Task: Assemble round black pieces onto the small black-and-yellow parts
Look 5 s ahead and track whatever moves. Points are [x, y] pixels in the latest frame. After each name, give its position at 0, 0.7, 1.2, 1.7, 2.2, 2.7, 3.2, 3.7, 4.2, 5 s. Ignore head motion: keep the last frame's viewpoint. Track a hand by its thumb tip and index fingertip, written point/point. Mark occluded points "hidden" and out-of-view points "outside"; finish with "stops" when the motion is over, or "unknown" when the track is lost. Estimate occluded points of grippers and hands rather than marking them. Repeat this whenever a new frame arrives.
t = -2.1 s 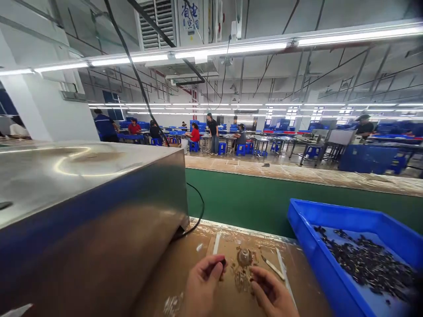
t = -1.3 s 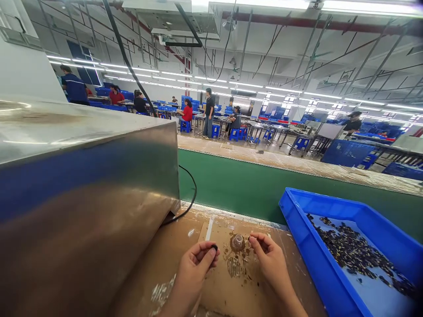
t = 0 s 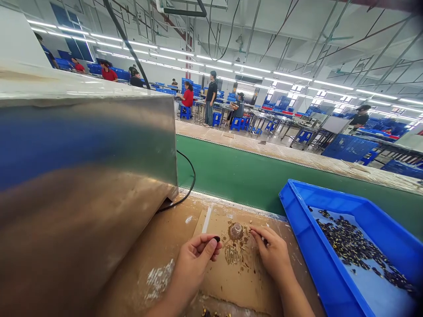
round black piece: [217, 239] [225, 247] [225, 247] [224, 247] [225, 248] [221, 244] [220, 243] [223, 247] [224, 251] [227, 254]
small black-and-yellow part: [249, 228] [239, 223] [239, 225] [243, 225] [243, 226] [244, 227] [241, 255] [231, 255] stops
left hand: [218, 240]/[217, 241] [227, 249]/[226, 247] [228, 248]/[226, 248] [226, 248]/[225, 248] [228, 249]/[226, 248] [222, 244]/[221, 246] [221, 247]/[219, 243] [223, 248]/[221, 248] [223, 251]/[223, 253] [226, 257]/[227, 256]
right hand: [252, 233]/[247, 230] [244, 226]/[238, 221] [244, 227]/[236, 222] [248, 227]/[245, 223] [248, 228]/[244, 224] [249, 228]/[245, 225] [246, 251]/[240, 253] [235, 263]/[231, 253] [232, 267]/[228, 258] [237, 269]/[231, 264]

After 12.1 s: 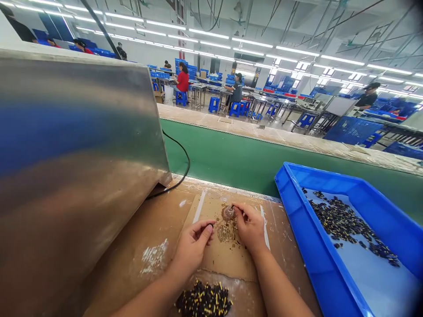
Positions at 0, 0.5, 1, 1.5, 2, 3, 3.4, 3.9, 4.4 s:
round black piece: [214, 225] [211, 227] [211, 227] [212, 226] [208, 224] [212, 228] [213, 231] [214, 233] [217, 236]
small black-and-yellow part: [233, 207] [232, 207] [232, 207] [237, 206] [236, 208] [223, 234] [218, 239] stops
left hand: [215, 224]/[216, 222] [210, 224]/[213, 223] [211, 225]/[214, 224] [213, 226]/[215, 224] [209, 223]/[210, 223] [213, 231]/[211, 228] [213, 233]/[211, 232] [213, 235]/[213, 233] [215, 242]/[217, 238]
right hand: [237, 208]/[232, 205] [235, 209]/[231, 205] [236, 208]/[231, 205] [239, 207]/[239, 205] [239, 209]/[238, 207] [225, 241]/[224, 233] [222, 248]/[218, 241] [222, 248]/[218, 240] [226, 251]/[220, 242]

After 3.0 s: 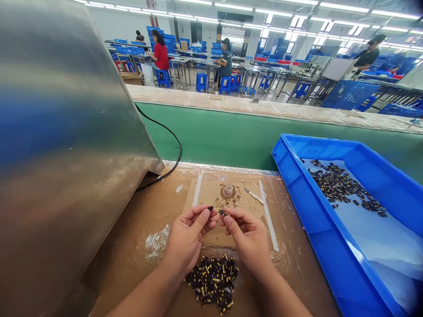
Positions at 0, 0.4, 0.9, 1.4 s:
round black piece: [210, 209] [211, 211] [213, 213] [216, 216]
left hand: [211, 212]/[209, 209] [211, 214]/[210, 212] [212, 216]/[212, 214] [215, 222]/[217, 218]
right hand: [225, 220]/[223, 212] [222, 227]/[217, 221] [223, 226]/[217, 220] [227, 228]/[220, 221]

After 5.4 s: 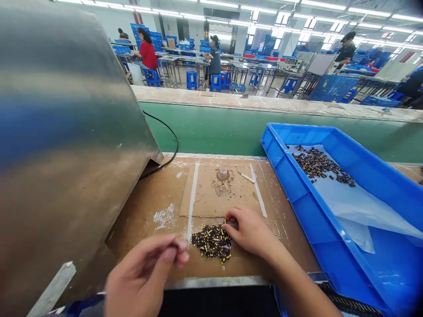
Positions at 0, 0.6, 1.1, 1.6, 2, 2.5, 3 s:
round black piece: hidden [213, 184] [223, 194] [218, 191] [219, 190] [213, 188] [208, 185]
small black-and-yellow part: hidden [236, 164] [225, 167] [223, 168] [225, 167] [228, 169] [232, 173]
right hand: [226, 227]/[227, 225] [238, 163]/[236, 161] [228, 167]/[223, 165] [227, 167]/[222, 166] [229, 166]/[226, 165] [230, 167]/[230, 168] [235, 170]/[235, 172]

